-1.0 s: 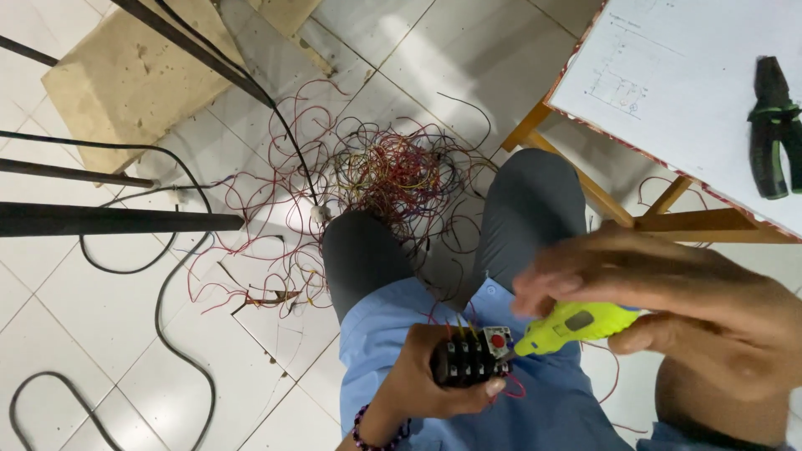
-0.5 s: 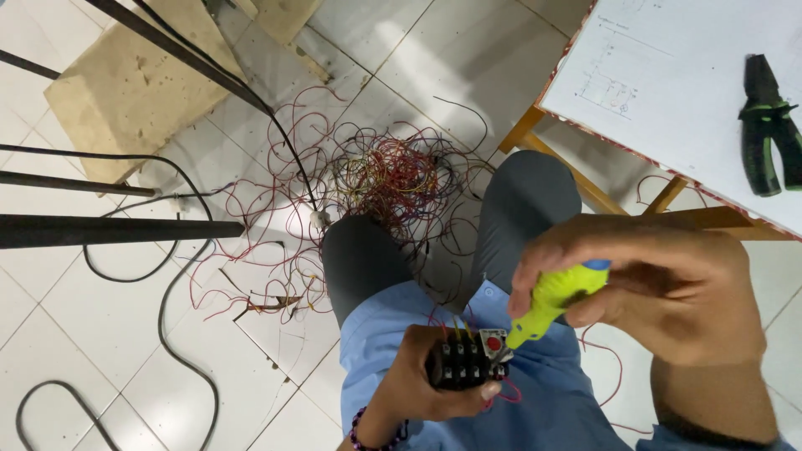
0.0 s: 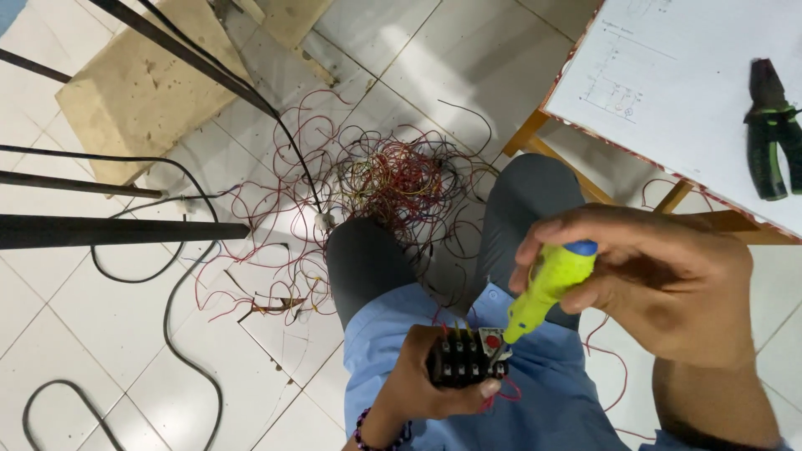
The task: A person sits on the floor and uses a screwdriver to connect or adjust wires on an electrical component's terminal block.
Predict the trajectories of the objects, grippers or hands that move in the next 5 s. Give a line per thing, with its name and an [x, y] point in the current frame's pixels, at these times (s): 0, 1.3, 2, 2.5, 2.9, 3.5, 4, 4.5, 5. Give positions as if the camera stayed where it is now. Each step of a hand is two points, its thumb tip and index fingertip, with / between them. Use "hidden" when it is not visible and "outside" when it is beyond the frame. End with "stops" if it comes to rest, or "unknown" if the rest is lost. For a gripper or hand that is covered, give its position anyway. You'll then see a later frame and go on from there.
neon yellow screwdriver: [545, 288] [550, 296] [566, 298] [576, 304] [574, 296] [600, 322] [602, 317] [601, 317] [598, 311]
black relay terminal block with wires: [469, 357] [471, 355] [480, 346] [483, 354] [478, 339] [492, 357] [491, 346] [491, 343] [488, 337]
left hand: [495, 384]/[473, 357] [501, 379]/[498, 349] [510, 365]/[491, 355] [513, 375]/[506, 351] [506, 347]/[493, 313] [526, 379]/[520, 353] [523, 360]/[511, 325] [520, 351]/[506, 316] [517, 349]/[496, 304]
right hand: [559, 298]/[552, 237] [572, 308]/[557, 270] [588, 209]/[600, 277] [597, 235]/[621, 297] [608, 216]/[616, 289] [614, 326]/[619, 338] [602, 275]/[621, 321] [606, 262]/[624, 319] [612, 245]/[626, 312]

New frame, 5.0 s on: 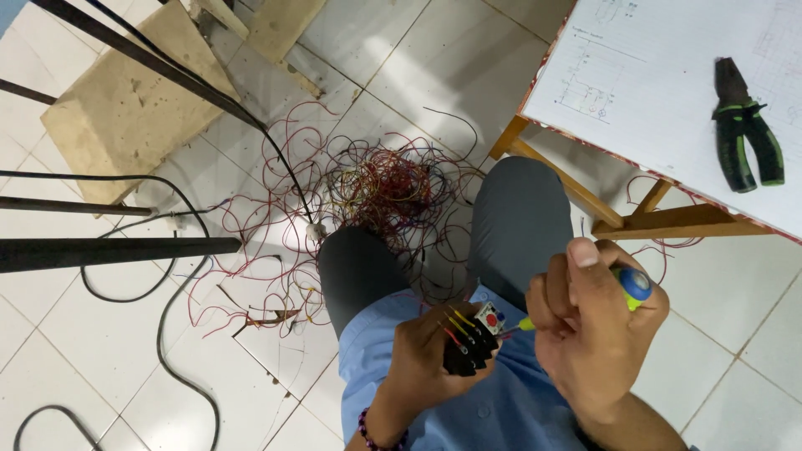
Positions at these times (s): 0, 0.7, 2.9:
neon yellow screwdriver: [568, 311] [592, 336] hidden
black relay terminal block with wires: [472, 341] [468, 340] [444, 374]
left hand: [501, 351]/[479, 308] [489, 341]/[475, 301] [446, 368]/[458, 320]
right hand: [577, 246]/[594, 310] [631, 305]/[640, 342] unknown

